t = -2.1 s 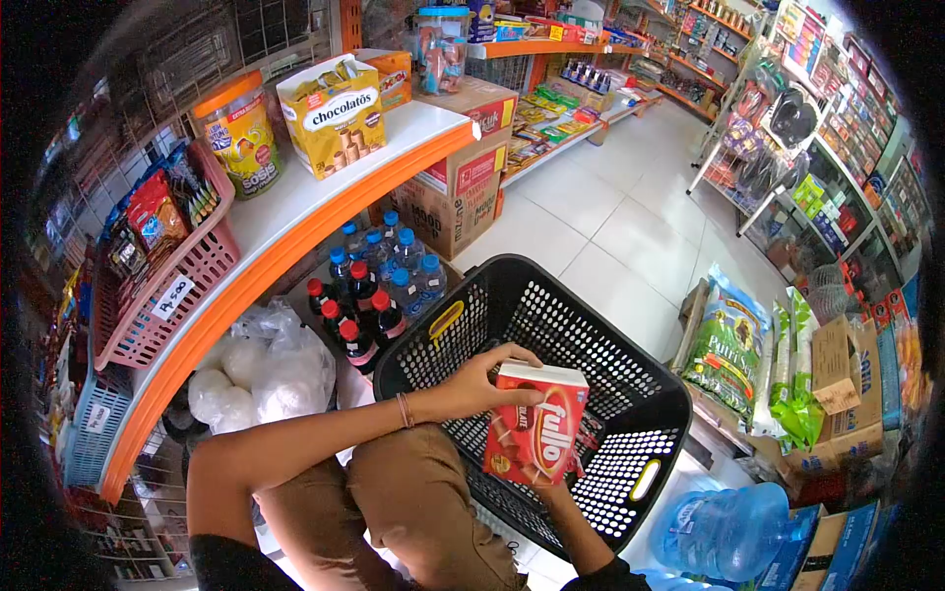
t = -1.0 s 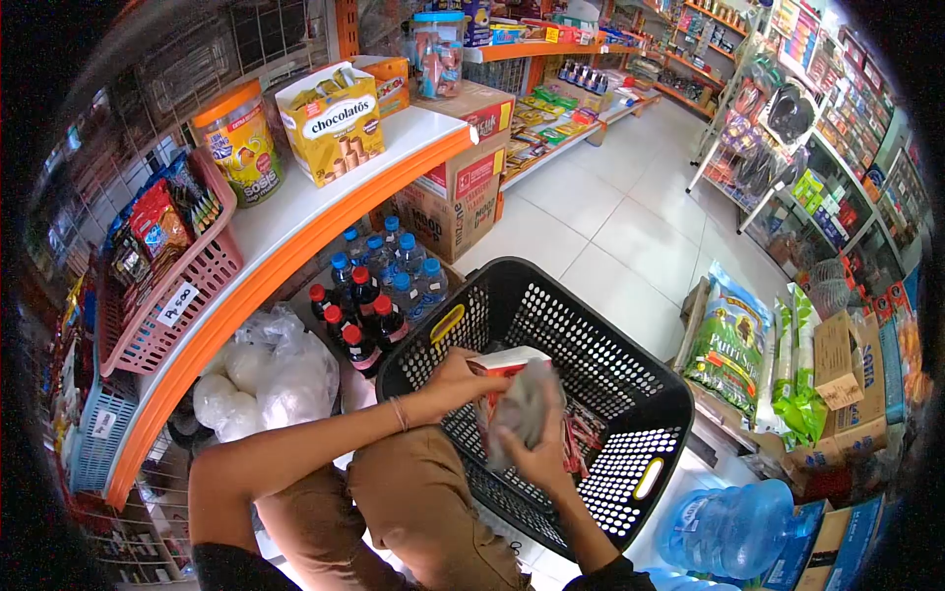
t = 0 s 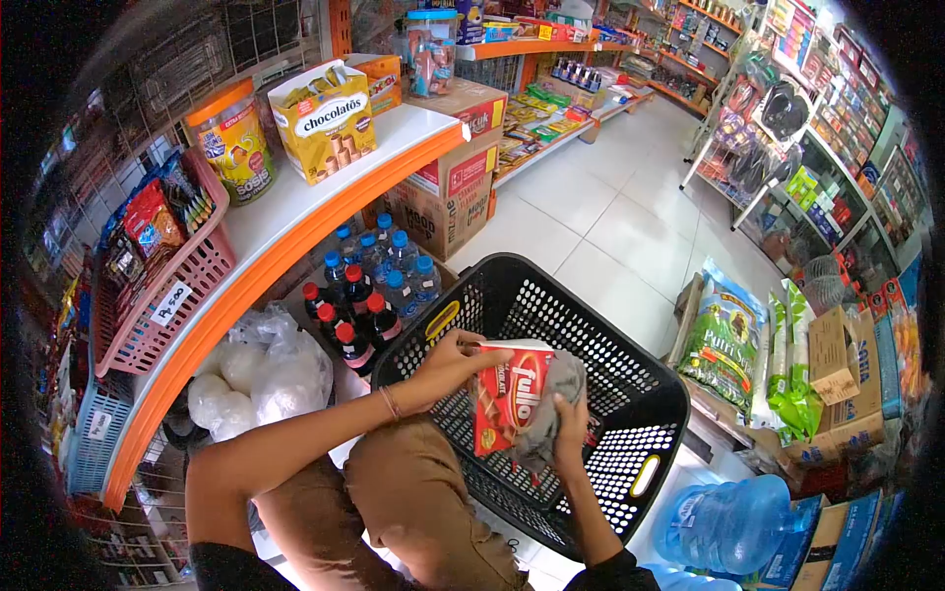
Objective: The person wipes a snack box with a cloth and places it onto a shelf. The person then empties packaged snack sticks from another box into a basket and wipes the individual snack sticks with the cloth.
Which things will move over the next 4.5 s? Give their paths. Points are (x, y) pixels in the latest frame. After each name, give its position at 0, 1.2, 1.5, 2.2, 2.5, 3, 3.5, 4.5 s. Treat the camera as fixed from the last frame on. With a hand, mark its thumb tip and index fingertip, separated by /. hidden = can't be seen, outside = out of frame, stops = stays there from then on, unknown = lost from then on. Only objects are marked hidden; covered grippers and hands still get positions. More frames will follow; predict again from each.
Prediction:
red Fullo snack box: (511, 396) (512, 377) (513, 391) (521, 359) (519, 359) (529, 358) (515, 385) (515, 394)
grey cloth: (554, 406) (546, 402) (560, 412) (541, 418) (550, 408) (504, 440) (546, 415) (564, 402)
left hand: (506, 354)/(482, 345) (502, 325)/(510, 324) (526, 369)/(531, 368) (508, 322)/(519, 307) (520, 388)/(506, 331) (512, 393)/(504, 327) (482, 385)/(515, 354) (495, 415)/(516, 368)
right hand: (557, 395)/(567, 369) (522, 411)/(550, 379) (514, 438)/(559, 410) (531, 411)/(543, 388) (532, 409)/(560, 386) (541, 400)/(530, 384) (528, 428)/(553, 403) (563, 399)/(574, 377)

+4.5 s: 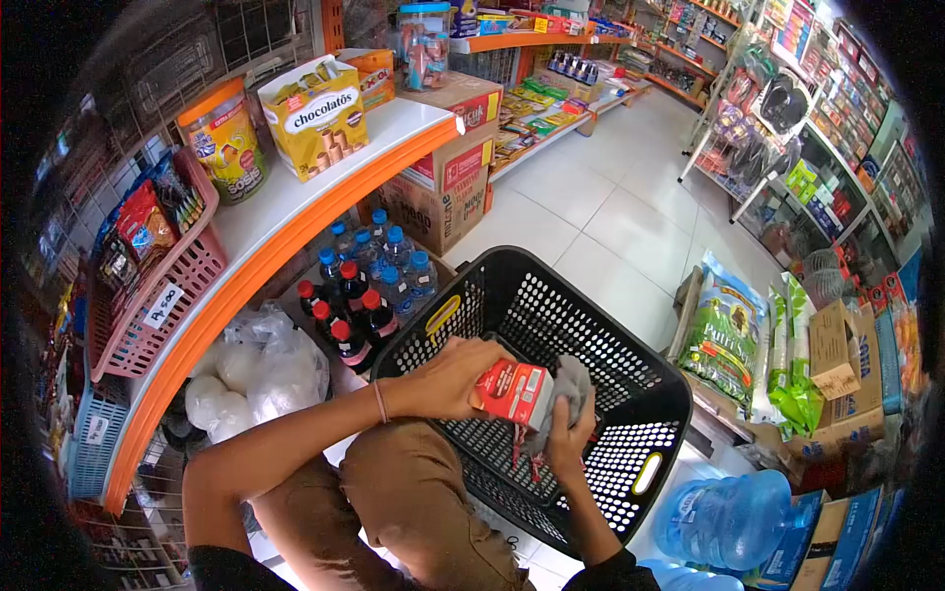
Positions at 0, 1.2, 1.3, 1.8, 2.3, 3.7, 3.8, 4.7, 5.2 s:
red Fullo snack box: (512, 392) (502, 380) (503, 383) (508, 371) (523, 372) (444, 386) (438, 385) (456, 409) (451, 393)
grey cloth: (563, 399) (546, 420) (546, 418) (516, 418) (575, 384) (544, 404) (553, 401) (529, 472) (525, 472)
left hand: (492, 413)/(513, 365) (503, 355)/(497, 342) (499, 351)/(495, 343) (526, 376)/(480, 334) (508, 363)/(496, 338) (414, 385)/(419, 367) (411, 387)/(415, 365) (423, 406)/(437, 379) (434, 408)/(430, 405)
right hand: (561, 396)/(572, 374) (534, 425)/(551, 394) (534, 427)/(549, 394) (503, 445)/(513, 407) (556, 391)/(580, 371) (536, 416)/(548, 384) (543, 409)/(558, 380) (513, 441)/(523, 424) (508, 445)/(517, 439)

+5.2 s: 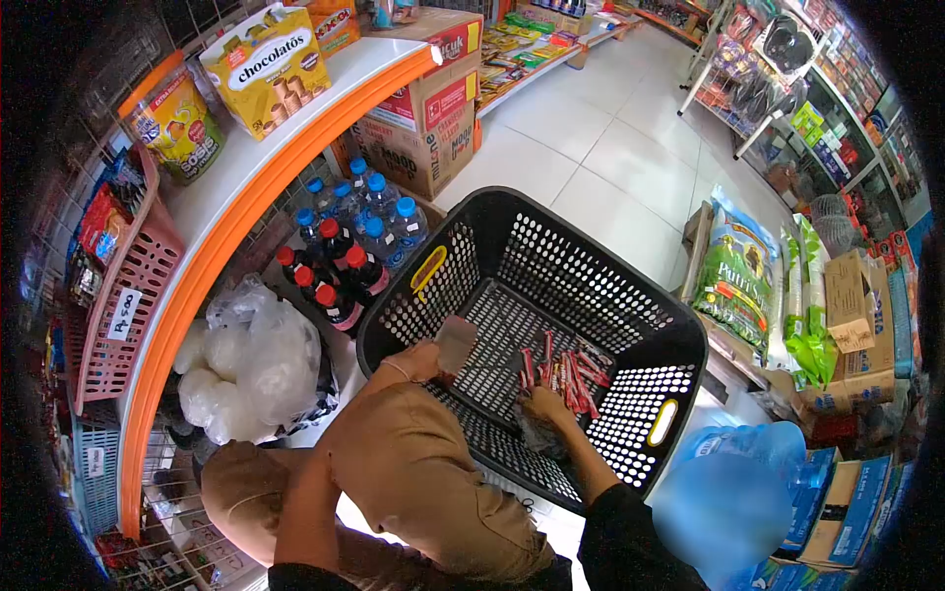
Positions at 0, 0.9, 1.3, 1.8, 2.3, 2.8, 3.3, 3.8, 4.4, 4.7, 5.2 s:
grey cloth: (537, 426) (540, 386) (462, 407) (605, 401) (472, 426) (515, 415) (487, 410) (507, 414) (526, 398) (565, 387) (578, 388)
red wrapped snack stick: hidden (524, 313) (466, 255) (545, 288) (535, 367) (490, 332) (454, 272) (543, 370) (503, 366) (469, 347) (453, 338)
left hand: (437, 365)/(433, 362) (410, 323)/(412, 318) (454, 306)/(458, 279) (504, 316)/(514, 295) (475, 385)/(489, 363) (482, 337)/(491, 295) (460, 256)/(492, 260) (521, 383)/(543, 337) (486, 366)/(482, 350) (439, 340)/(435, 324) (433, 334)/(440, 325)
right hand: (518, 398)/(527, 390) (551, 338)/(536, 347) (499, 354)/(473, 327) (720, 403)/(683, 350) (508, 370)/(512, 348) (535, 372)/(548, 353) (490, 373)/(510, 355) (543, 369)/(560, 353) (558, 363)/(575, 346) (606, 366)/(614, 359) (617, 369)/(622, 363)

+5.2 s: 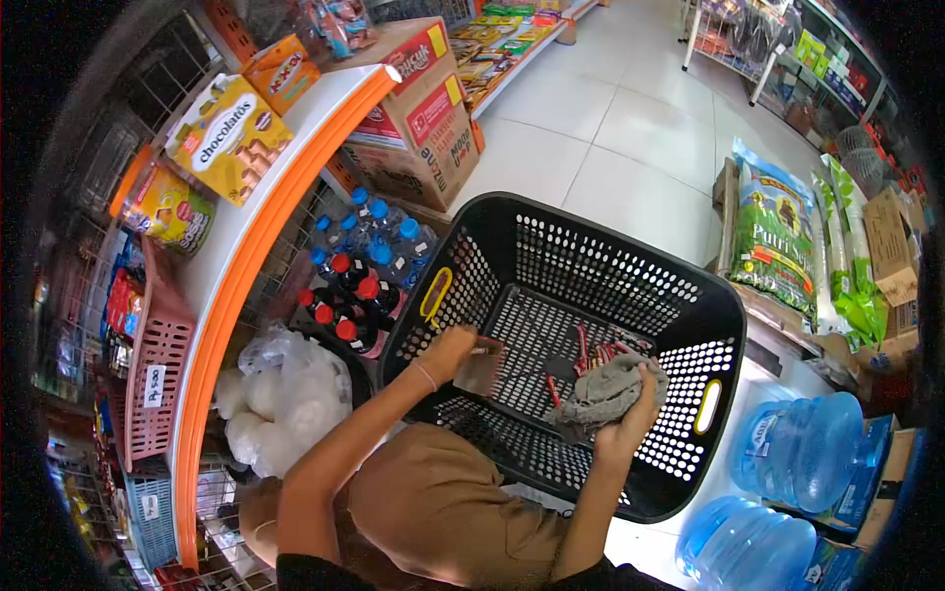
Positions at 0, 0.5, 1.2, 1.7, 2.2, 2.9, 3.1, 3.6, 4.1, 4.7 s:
grey cloth: (605, 393) (611, 394) (616, 396) (622, 398) (611, 426) (592, 427) stops
red wrapped snack stick: (481, 350) hidden hidden (480, 377) hidden hidden hidden hidden hidden hidden
left hand: (460, 349)/(466, 340) (465, 346)/(469, 336) (471, 335)/(469, 325) (439, 363)/(439, 355) (473, 382)/(478, 373) (489, 390)/(486, 389) (486, 389)/(482, 390) (482, 380)/(478, 373) (481, 390)/(471, 389) (487, 385)/(476, 379)
right hand: (644, 368)/(651, 360) (649, 364)/(652, 362) (655, 367)/(659, 362) (643, 353)/(638, 359) (539, 449)/(559, 433) (525, 448)/(529, 448) stops

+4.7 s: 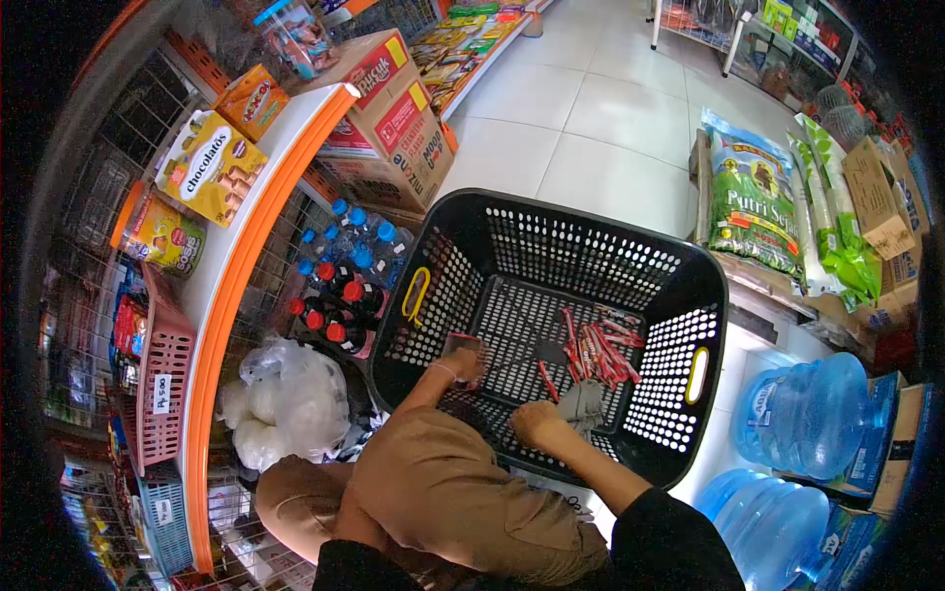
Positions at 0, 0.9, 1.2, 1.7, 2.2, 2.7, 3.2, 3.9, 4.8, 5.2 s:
grey cloth: (580, 406) (591, 417) (589, 413) (553, 387) (532, 377) (570, 337) (501, 385) (519, 366) (514, 390) (537, 375)
red wrapped snack stick: (548, 381) (548, 381) (548, 376) (514, 320) (541, 339) (526, 340) (497, 325) (510, 328) (474, 323) (461, 339)
left hand: (479, 376)/(469, 371) (475, 339)/(469, 336) (460, 328)/(462, 327) (501, 335)/(508, 337) (499, 363)/(517, 357) (504, 353)/(516, 346) (493, 330)/(500, 310) (502, 346)/(514, 334) (472, 309)/(490, 314) (464, 336)/(454, 342)
right hand: (518, 429)/(523, 428) (546, 406)/(557, 395) (546, 409)/(556, 397) (526, 357)/(531, 346) (497, 387)/(488, 359) (565, 307)/(579, 297) (488, 371)/(500, 347) (512, 346)/(524, 323) (502, 358)/(504, 354) (522, 341)/(526, 342)

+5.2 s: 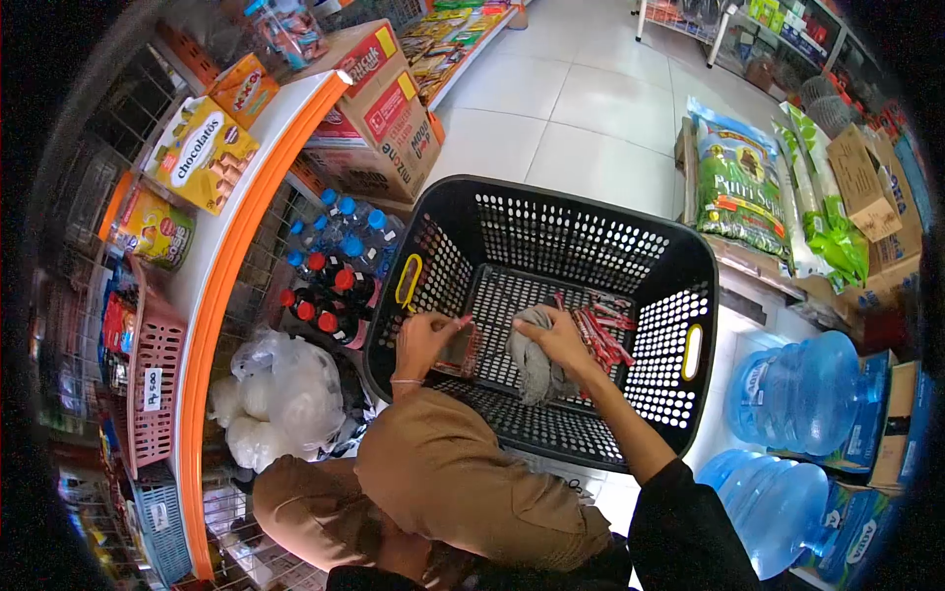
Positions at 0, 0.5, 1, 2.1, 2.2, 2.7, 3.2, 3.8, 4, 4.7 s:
grey cloth: (534, 356) (541, 351) (559, 337) (535, 348) (521, 346) (541, 346) (531, 347) (513, 350) (505, 356) (513, 355)
red wrapped snack stick: hidden hidden hidden (508, 300) (499, 293) (495, 319) (482, 342) (478, 315) (474, 312) hidden
left hand: (458, 321)/(448, 327) (447, 354)/(442, 351) (449, 352)/(446, 347) (487, 339)/(493, 315) (496, 341)/(504, 312) (486, 344)/(482, 336) (491, 352)/(487, 342) (477, 311)/(475, 305) (476, 308)/(483, 314) (491, 343)/(500, 345)
right hand: (517, 324)/(520, 325) (523, 316)/(526, 319) (545, 300)/(547, 303) (519, 325)/(514, 314) (510, 317)/(497, 309) (512, 343)/(511, 319) (515, 360)/(495, 334) (500, 349)/(511, 334) (486, 356)/(505, 339) (493, 363)/(480, 333)

